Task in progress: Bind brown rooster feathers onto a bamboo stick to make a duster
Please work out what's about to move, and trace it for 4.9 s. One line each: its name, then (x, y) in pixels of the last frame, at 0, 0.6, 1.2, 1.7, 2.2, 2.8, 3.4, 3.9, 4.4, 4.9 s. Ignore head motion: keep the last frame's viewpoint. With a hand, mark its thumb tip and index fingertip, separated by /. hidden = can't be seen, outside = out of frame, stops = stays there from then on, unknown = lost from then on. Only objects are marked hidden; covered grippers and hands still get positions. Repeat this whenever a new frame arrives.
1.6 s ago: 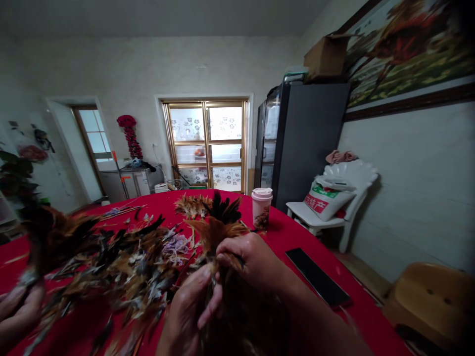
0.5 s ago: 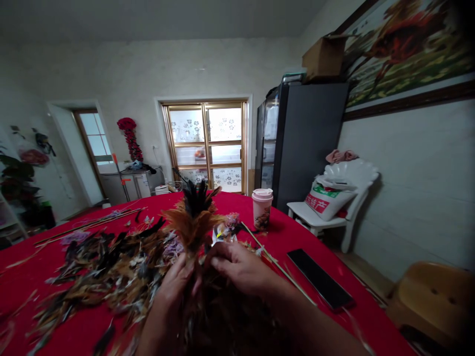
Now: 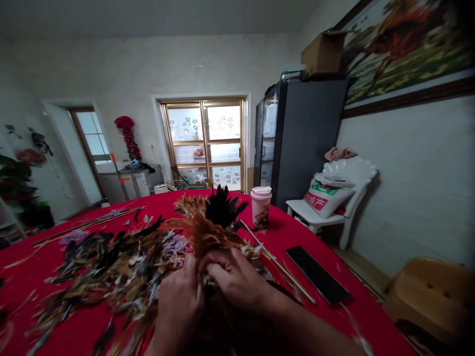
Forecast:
feather duster on bamboo stick: (213, 233) (220, 228) (216, 228) (212, 230) (214, 233) (213, 233) (198, 228) (184, 224) (176, 221) (175, 221)
thin white binding thread: hidden hidden hidden hidden hidden hidden hidden (231, 303) (212, 319) (209, 319)
left hand: (197, 271)/(201, 264) (201, 273)/(206, 242) (197, 256)/(207, 268) (209, 265)/(213, 274) (207, 268)/(218, 272) (207, 274)/(213, 285) (198, 262)/(202, 271) (187, 259)/(193, 264) (180, 256)/(179, 268) (179, 256)/(176, 272)
right hand: (212, 268)/(198, 280) (211, 249)/(206, 260) (212, 249)/(213, 260) (209, 256)/(208, 261) (212, 261)/(213, 268) (212, 265)/(206, 258) (206, 265)/(208, 272) (271, 322)/(263, 340) (237, 273)/(229, 278) unknown

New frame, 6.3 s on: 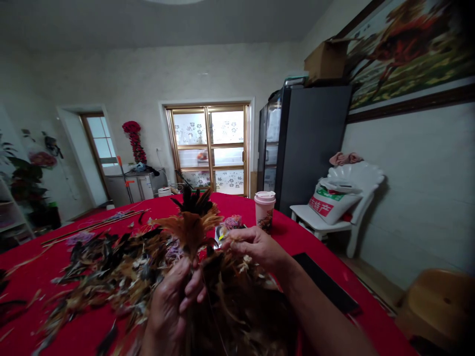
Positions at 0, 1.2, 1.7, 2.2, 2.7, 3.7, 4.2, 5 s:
feather duster on bamboo stick: (191, 228) (186, 226) (201, 233) (208, 234) (207, 235) (195, 232) (193, 228) (219, 243)
thin white binding thread: (216, 326) (211, 311) hidden hidden hidden hidden (226, 307) hidden
brown rooster feather: (233, 238) hidden (224, 247) (212, 260) (219, 261) hidden hidden hidden
left hand: (193, 258)/(196, 269) (189, 259)/(192, 268) (202, 262)/(208, 273) (209, 267)/(212, 279) (208, 267)/(214, 277) (196, 260)/(202, 278) (195, 259)/(201, 250) (200, 281)/(207, 278)
right hand: (230, 246)/(222, 250) (221, 279)/(221, 286) (218, 257)/(216, 258) (208, 258)/(213, 263) (207, 261)/(212, 262) (205, 261)/(201, 264) (210, 263)/(210, 266) (209, 278)/(203, 286)

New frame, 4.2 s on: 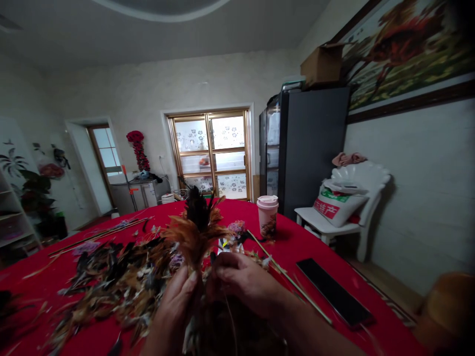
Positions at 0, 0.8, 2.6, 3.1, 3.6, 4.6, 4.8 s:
feather duster on bamboo stick: (195, 236) (222, 251) (219, 244) (214, 244) (203, 240) (217, 241) (217, 241)
thin white binding thread: (230, 318) hidden hidden (249, 333) stops
left hand: (199, 268)/(204, 259) (204, 291)/(211, 288) (208, 276)/(224, 299) (210, 283)/(216, 294) (201, 276)/(208, 292) (215, 279)/(219, 272) (215, 281)/(224, 290)
right hand: (213, 273)/(214, 275) (212, 288)/(207, 297) unknown

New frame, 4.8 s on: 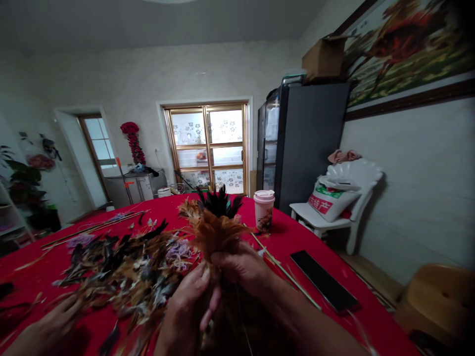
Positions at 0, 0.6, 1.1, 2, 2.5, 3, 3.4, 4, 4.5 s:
feather duster on bamboo stick: (214, 233) (206, 235) (202, 235) (185, 227) (185, 226) (188, 228) (191, 230) (212, 239) (214, 239)
thin white binding thread: (243, 318) hidden hidden (225, 319) hidden hidden hidden hidden hidden
brown rooster feather: hidden hidden hidden hidden hidden hidden (247, 264) (221, 250) hidden
left hand: (212, 271)/(221, 280) (207, 270)/(209, 286) (208, 264)/(210, 263) (193, 269)/(193, 262) (192, 281)/(193, 264) (200, 265)/(192, 285) (197, 262)/(194, 281) (215, 272)/(217, 283) (216, 273)/(221, 286)
right hand: (213, 259)/(220, 265) (209, 260)/(207, 258) (206, 272)/(209, 274) (263, 282)/(257, 287) (258, 300)/(260, 306) (258, 299)/(257, 304) (246, 271)/(251, 276) (219, 258)/(221, 262) (219, 261)/(220, 267)

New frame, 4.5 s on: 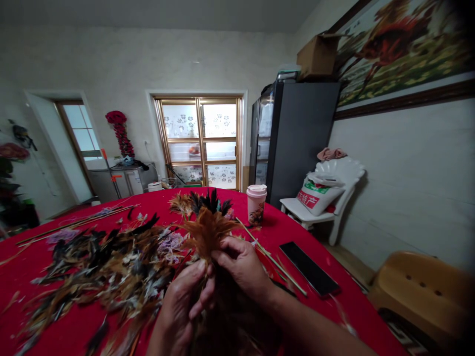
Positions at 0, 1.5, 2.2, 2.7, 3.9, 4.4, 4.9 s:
feather duster on bamboo stick: (207, 231) (209, 233) (231, 241) (206, 231) (182, 226) (194, 226) (198, 227)
left hand: (209, 264)/(214, 276) (201, 262)/(206, 258) (220, 283)/(223, 284) (200, 260)/(204, 262) (186, 254)/(184, 271) (194, 256)/(197, 265) unknown
right hand: (213, 252)/(213, 258) (229, 269)/(219, 279) (226, 270)/(225, 276) (224, 273)/(225, 279) unknown

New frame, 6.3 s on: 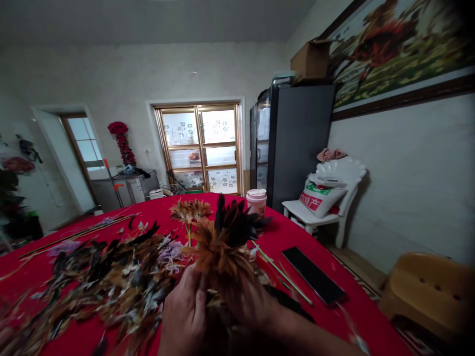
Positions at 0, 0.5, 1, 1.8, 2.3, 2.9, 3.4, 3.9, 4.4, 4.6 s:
feather duster on bamboo stick: (220, 250) (216, 247) (212, 244) (205, 244) (200, 244) (192, 242) (184, 244) (179, 249) (173, 247) (177, 246)
thin white binding thread: hidden hidden hidden (233, 331) (235, 332) (212, 275) (234, 323) (213, 336) (207, 334) (207, 332)

